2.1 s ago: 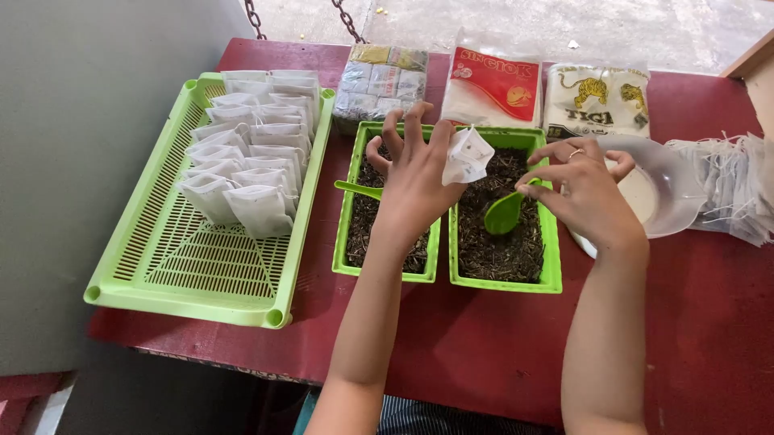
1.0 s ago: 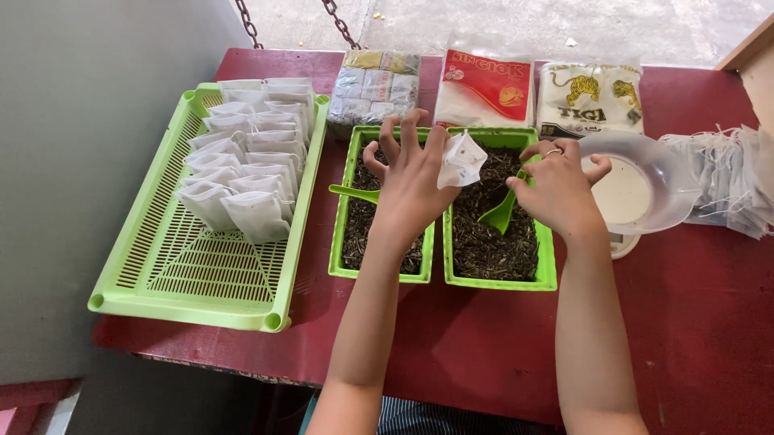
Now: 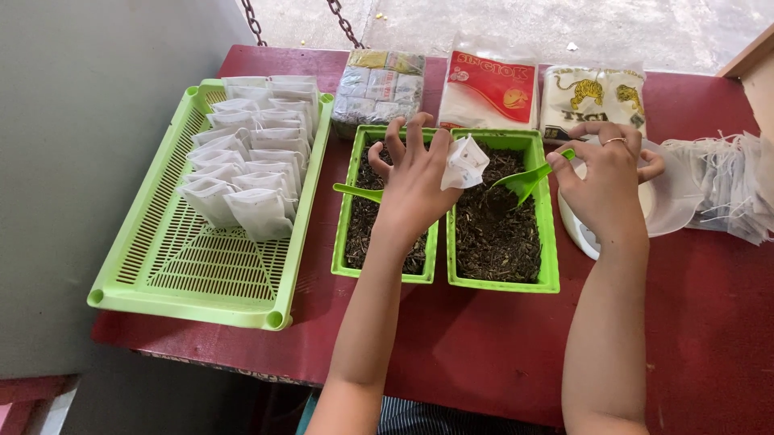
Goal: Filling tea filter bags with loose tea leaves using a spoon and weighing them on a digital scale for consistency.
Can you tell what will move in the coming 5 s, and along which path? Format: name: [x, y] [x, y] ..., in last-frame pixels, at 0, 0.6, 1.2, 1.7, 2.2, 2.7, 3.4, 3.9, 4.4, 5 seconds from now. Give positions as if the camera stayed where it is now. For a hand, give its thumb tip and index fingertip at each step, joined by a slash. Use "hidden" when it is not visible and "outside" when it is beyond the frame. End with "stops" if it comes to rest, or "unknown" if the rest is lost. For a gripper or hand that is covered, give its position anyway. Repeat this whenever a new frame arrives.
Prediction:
white tea filter bag: [464, 163] [465, 182] [477, 187] [474, 171] [458, 150] [470, 151] [483, 139] [506, 129] [511, 127] [515, 126]
green plastic spoon: [526, 180] [546, 164] [536, 162] [515, 144] [535, 172] [511, 205] [500, 206] stops
left hand: [456, 182]/[448, 150] [455, 204]/[448, 171] [475, 211]/[461, 172] [490, 185]/[459, 149] [468, 171]/[436, 142] [476, 171]/[448, 138] [506, 169]/[457, 139] [497, 181]/[478, 168] [501, 175]/[486, 160] [500, 180]/[488, 148]
right hand: [551, 157]/[556, 160] [609, 133]/[602, 150] [573, 137]/[574, 148] [552, 152]/[547, 147] [569, 149]/[578, 144] [536, 172]/[552, 171] [499, 169]/[511, 163] [517, 154]/[520, 146] [507, 168]/[512, 140] [515, 157]/[522, 135]

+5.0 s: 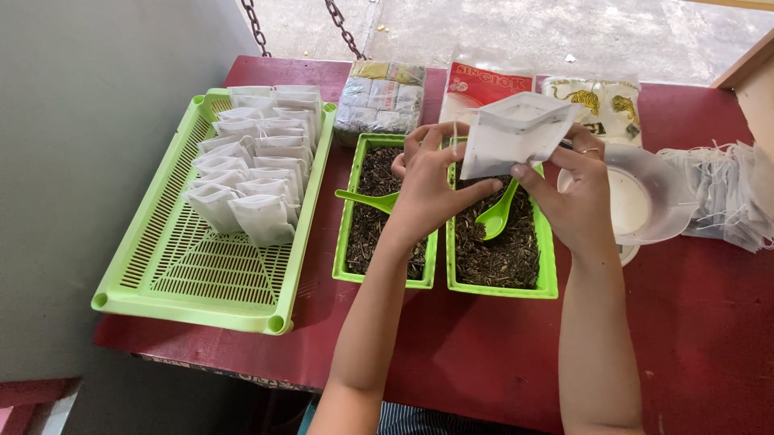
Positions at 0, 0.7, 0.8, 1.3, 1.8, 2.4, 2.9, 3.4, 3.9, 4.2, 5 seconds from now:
white tea filter bag: [513, 135] [522, 137] [521, 135] [512, 141] [512, 147] [502, 136] [501, 162] [516, 143] [508, 159] [510, 167] [503, 192]
left hand: [499, 187]/[487, 157] [487, 176]/[490, 166] [492, 184]/[484, 164] [493, 183]/[485, 166] [493, 183]/[487, 169] [494, 181]/[485, 168] [490, 192]/[484, 161] [489, 177]/[485, 176] [491, 173]/[489, 164] [495, 183]/[493, 167] [496, 173]/[496, 164]
right hand: [513, 166]/[519, 145] [508, 178]/[513, 164] [506, 173]/[510, 159] [499, 185]/[508, 168] [509, 181]/[510, 173] [500, 182]/[503, 162] [506, 187]/[509, 164] [523, 179]/[524, 163] [521, 182]/[523, 166] [519, 177]/[523, 162] [507, 180]/[517, 170]

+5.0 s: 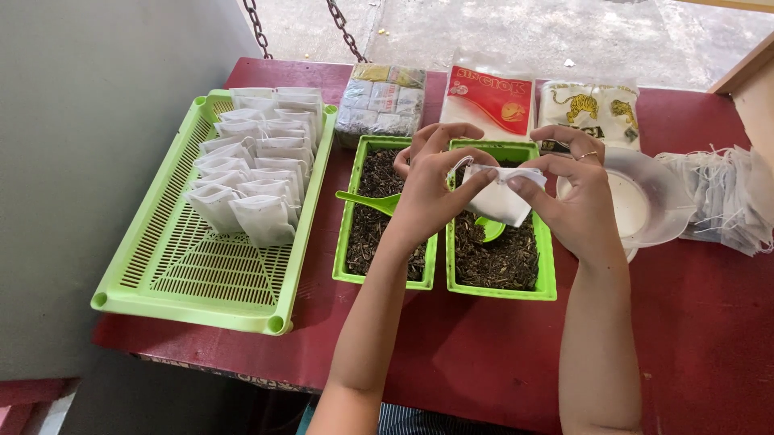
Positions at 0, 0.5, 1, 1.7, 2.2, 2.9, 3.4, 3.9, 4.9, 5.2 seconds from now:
white tea filter bag: [502, 193] [518, 180] [501, 187] [500, 189] [496, 187] [492, 201] [496, 179] [484, 181] stops
left hand: [495, 175]/[495, 165] [502, 178]/[462, 139] [493, 172]/[488, 168] [488, 172]/[481, 167] [485, 174]/[481, 168] [498, 184]/[495, 173] [511, 219]/[502, 136] [489, 202]/[489, 175] [482, 201]/[475, 167] [482, 202]/[477, 168]
right hand: [507, 182]/[516, 172] [512, 171]/[534, 166] [499, 179]/[518, 169] [511, 178]/[521, 165] [510, 184]/[523, 170] [505, 182]/[510, 175] [516, 172]/[526, 164] [506, 178]/[512, 167] [516, 184]/[528, 168] [509, 197]/[510, 195]

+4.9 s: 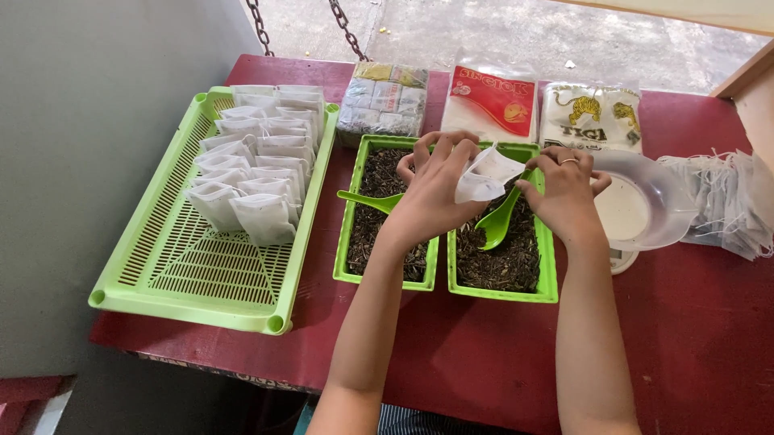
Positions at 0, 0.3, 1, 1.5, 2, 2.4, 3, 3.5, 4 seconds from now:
white tea filter bag: [486, 175] [487, 177] [485, 176] [486, 177] [483, 172] [479, 167] [478, 167] [470, 186] [479, 201]
green plastic spoon: [499, 217] [497, 222] [509, 210] [507, 221] [522, 207] [529, 195] [532, 189] [548, 182] [546, 174]
left hand: [484, 202]/[478, 167] [484, 203]/[480, 168] [483, 202]/[476, 169] [483, 202]/[478, 171] [480, 199]/[474, 166] [474, 195]/[463, 159] [474, 192]/[462, 159] [451, 203]/[448, 180] [459, 217]/[459, 198]
right hand: [518, 184]/[529, 169] [511, 198]/[511, 196] [530, 197]/[531, 192] [519, 194]/[520, 192] [547, 177]/[551, 182] [559, 168]/[559, 170] [563, 164]/[565, 162] [608, 153]/[603, 150] [591, 151]/[588, 156]

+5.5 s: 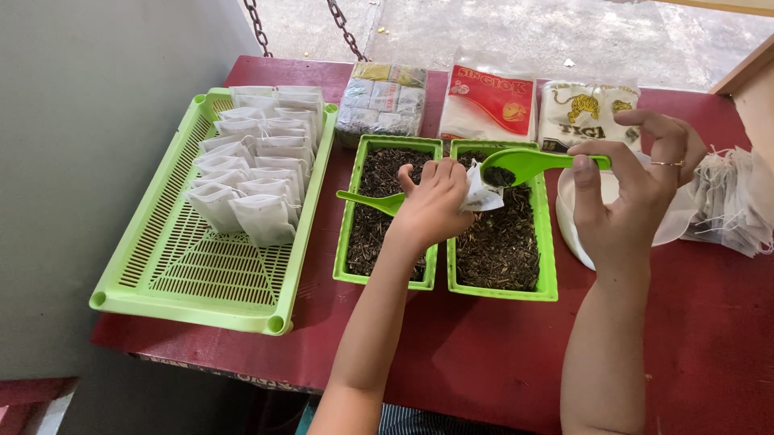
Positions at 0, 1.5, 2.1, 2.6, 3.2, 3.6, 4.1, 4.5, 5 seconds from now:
white tea filter bag: [481, 190] [479, 170] [503, 165] [507, 150] [512, 142] [522, 139] [511, 137] [518, 157] [510, 177]
green plastic spoon: [532, 163] [501, 222] stops
left hand: [462, 213]/[459, 192] [470, 196]/[457, 166] [496, 210]/[473, 164] [495, 196]/[480, 182] [487, 176]/[481, 172] [493, 189]/[486, 182] [497, 177]/[488, 159] [502, 172]/[486, 174] [495, 176]/[490, 166]
right hand: [584, 151]/[571, 152] [508, 190]/[529, 158] [524, 166]/[531, 162] [527, 179]/[534, 146] [509, 181]/[518, 161] [517, 172]/[525, 158] [513, 182]/[522, 157] [529, 171]/[533, 156] [526, 173]/[540, 168]

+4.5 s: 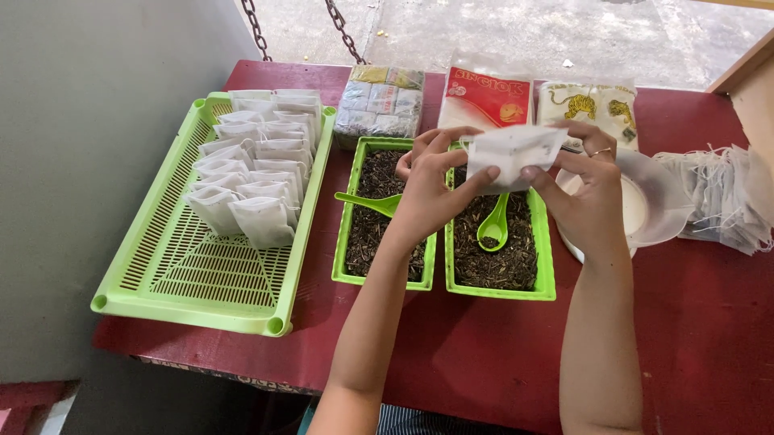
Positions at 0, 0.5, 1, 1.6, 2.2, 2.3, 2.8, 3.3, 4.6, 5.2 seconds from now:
white tea filter bag: [513, 157] [506, 176] [504, 189] [507, 177] [516, 165] [517, 163] [511, 169] [498, 178] [492, 172] [572, 164]
left hand: [497, 172]/[481, 174] [491, 176]/[486, 166] [490, 171]/[492, 163] [494, 173]/[489, 150] [494, 185]/[496, 170] [497, 183]/[499, 168] [486, 177]/[485, 168] [467, 165]/[472, 167] [459, 174]/[458, 173] [537, 164]/[533, 162]
right hand: [524, 170]/[528, 156] [521, 172]/[535, 167] [522, 173]/[534, 166] [513, 175]/[531, 167] [510, 187]/[521, 165] [511, 183]/[518, 168] [522, 170]/[532, 165] [526, 174]/[527, 167] [519, 181]/[524, 175] [605, 176]/[612, 174]

